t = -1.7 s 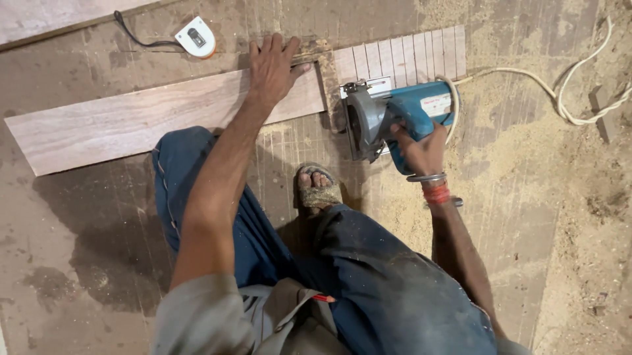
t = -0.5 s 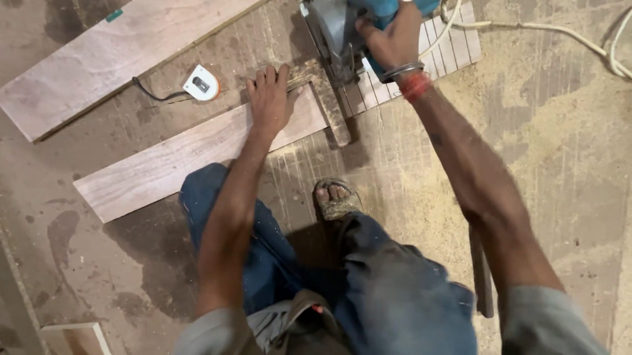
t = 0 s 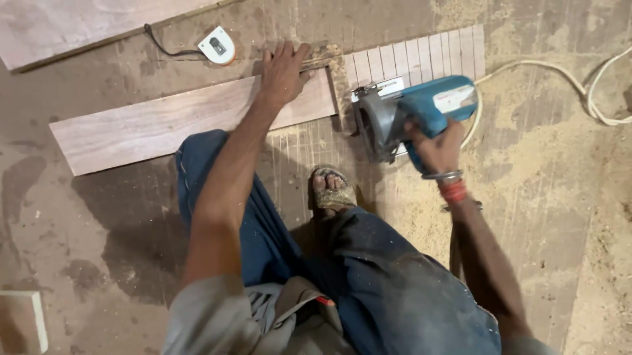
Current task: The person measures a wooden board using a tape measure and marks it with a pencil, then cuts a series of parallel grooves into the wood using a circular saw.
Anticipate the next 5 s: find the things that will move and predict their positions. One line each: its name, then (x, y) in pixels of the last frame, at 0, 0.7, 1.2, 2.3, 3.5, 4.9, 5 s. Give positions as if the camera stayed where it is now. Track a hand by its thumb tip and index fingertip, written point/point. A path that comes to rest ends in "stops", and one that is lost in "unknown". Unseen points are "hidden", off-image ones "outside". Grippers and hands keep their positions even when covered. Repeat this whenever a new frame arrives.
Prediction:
blue circular saw: (413, 114) (405, 82) (386, 21) (397, 112) (403, 125) (371, 51) (390, 57)
worn L-shaped try square: (336, 67) (333, 68) (332, 71) (324, 72) (323, 81) (315, 87) (320, 86)
left hand: (314, 72)/(309, 47) (315, 73)/(305, 48) (312, 73)/(301, 47) (309, 76)/(297, 50) (301, 85)/(294, 60) (294, 92)/(284, 66) (294, 89)/(286, 64)
right hand: (410, 125)/(416, 118) (398, 93)/(405, 90) (382, 10)/(403, 22) (389, 122)/(396, 118) (401, 131)/(406, 126) (373, 37)/(386, 32) (388, 54)/(397, 48)

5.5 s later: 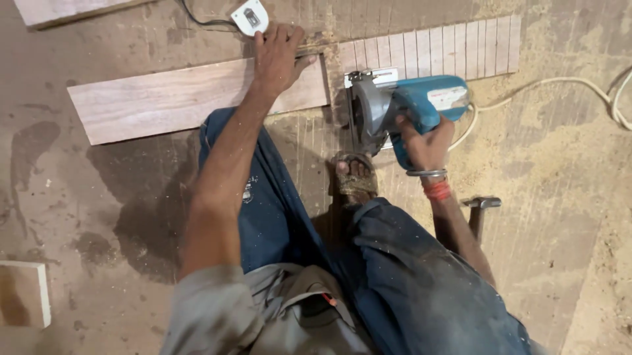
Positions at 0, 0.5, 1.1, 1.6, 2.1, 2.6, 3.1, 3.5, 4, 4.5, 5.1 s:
blue circular saw: (405, 108) (404, 99) (386, 23) (470, 155) (457, 157) (468, 148) (433, 99) (431, 99) (430, 77) (422, 13) (434, 93)
worn L-shaped try square: (331, 55) (327, 58) (321, 60) (318, 61) (353, 41) (362, 47) (353, 46) (350, 47) (348, 49) (343, 51) (346, 45)
long pale plywood board: (304, 81) (304, 81) (304, 81) (333, 75) (369, 56) (378, 64) (355, 67) stops
left hand: (313, 59)/(302, 33) (310, 65)/(297, 33) (304, 61)/(290, 32) (298, 124)/(289, 33) (325, 104)/(324, 14) (337, 57)/(332, 30) (329, 52)/(325, 23) (328, 54)/(323, 25) (327, 56)/(321, 28) (323, 56)/(315, 27) (323, 53)/(317, 26)
right hand: (401, 119)/(406, 118) (395, 112)/(402, 105) (384, 8)/outside (471, 156)/(473, 140) (449, 172)/(447, 152) (467, 163)/(472, 153) (424, 111)/(430, 110) (421, 116)/(431, 113) (413, 102)/(423, 89) (402, 23)/(413, 22) (429, 104)/(440, 93)

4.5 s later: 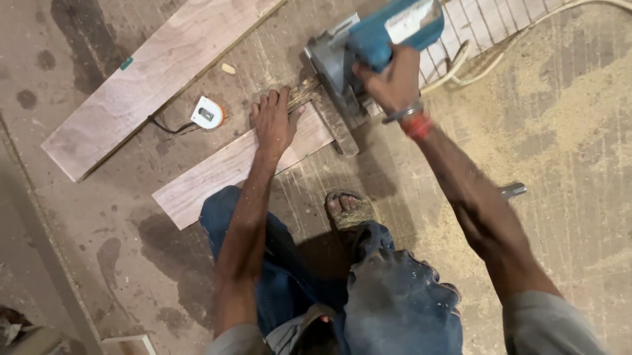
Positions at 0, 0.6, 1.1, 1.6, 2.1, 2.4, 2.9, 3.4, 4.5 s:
blue circular saw: (373, 51) (409, 119) (396, 128) (378, 84) (355, 41) (398, 114) (391, 130) (373, 95) (398, 134)
right hand: (357, 66)/(368, 60) (411, 128)/(419, 114) (397, 138)/(404, 131) (370, 100)/(378, 93) (351, 46)/(357, 35) (403, 119)/(410, 102) (392, 142)/(399, 134) (371, 112)/(379, 106) (404, 139)/(406, 132)

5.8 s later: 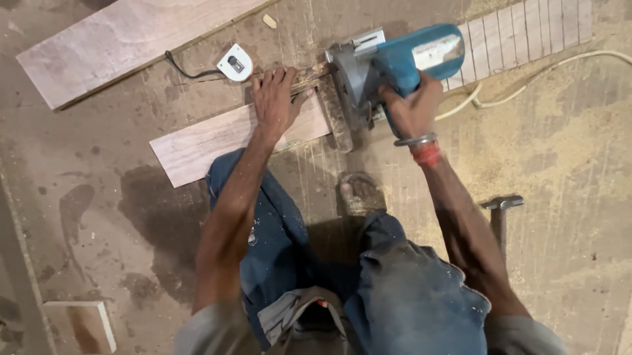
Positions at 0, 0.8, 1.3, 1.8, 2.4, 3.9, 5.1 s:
blue circular saw: (395, 71) (550, 145) (562, 150) stops
worn L-shaped try square: (326, 87) (308, 87) (136, 176) (188, 210) stops
long pale plywood board: (370, 93) (370, 93) (370, 93) (370, 93) (293, 20) outside outside
long pale plywood board with green marks: (153, 32) (153, 32) (153, 32) (153, 32) (153, 32) outside (273, 133)
left hand: (310, 93)/(295, 70) (306, 97)/(289, 79) (154, 201)/(129, 207) (234, 169)/(198, 155) (252, 74)/outside (230, 18)/outside (264, 167)/(241, 115)
right hand: (386, 89)/(393, 81) (618, 168)/(606, 169) (492, 192)/(492, 186) (353, 165)/(349, 150) (353, 159)/(359, 154) (362, 152)/(364, 151) (498, 187)/(504, 182)

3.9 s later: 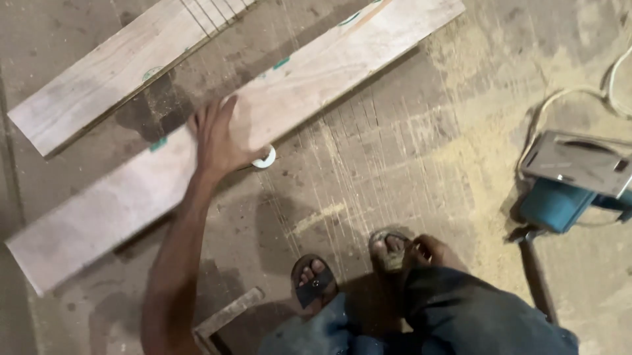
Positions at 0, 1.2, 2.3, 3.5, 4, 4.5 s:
blue circular saw: (575, 182) (575, 182) (575, 182) (575, 182) (575, 182) outside
worn L-shaped try square: (212, 325) (212, 325) (212, 311) (261, 238) (264, 203) (370, 156)
long pale plywood board with green marks: (247, 123) (363, 260) (389, 320) stops
left hand: (265, 154)/(232, 96) (316, 287)/(287, 242) outside (287, 305)/(260, 304) (277, 274)/(254, 272) (367, 192)/(361, 175)
right hand: (413, 249)/(413, 245) (578, 268)/(581, 260) outside unknown

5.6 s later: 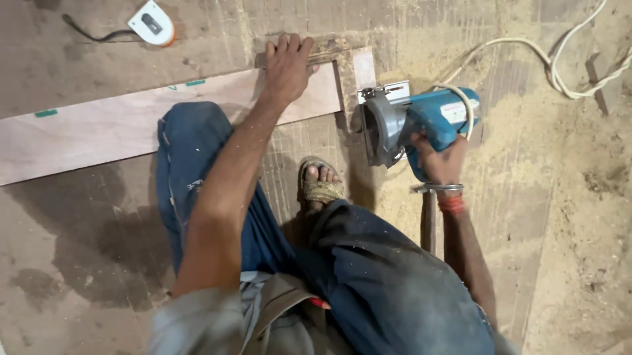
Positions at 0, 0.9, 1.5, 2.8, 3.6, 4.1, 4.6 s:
blue circular saw: (419, 122) (423, 93) (412, 21) (409, 93) (403, 17) (403, 115) (397, 84)
worn L-shaped try square: (344, 59) (336, 59) (334, 58) (328, 54) (327, 61) (326, 59) (319, 59)
left hand: (317, 67)/(311, 41) (309, 67)/(303, 38) (308, 66)/(301, 39) (307, 63)/(295, 38) (299, 64)/(292, 35) (302, 65)/(292, 39) (297, 66)/(288, 39)
right hand: (417, 135)/(422, 135) (406, 119)/(412, 116) (399, 40)/(406, 37) (401, 111)/(407, 108) (405, 24)/(418, 15) (398, 130)/(403, 128) (389, 105)/(395, 101)

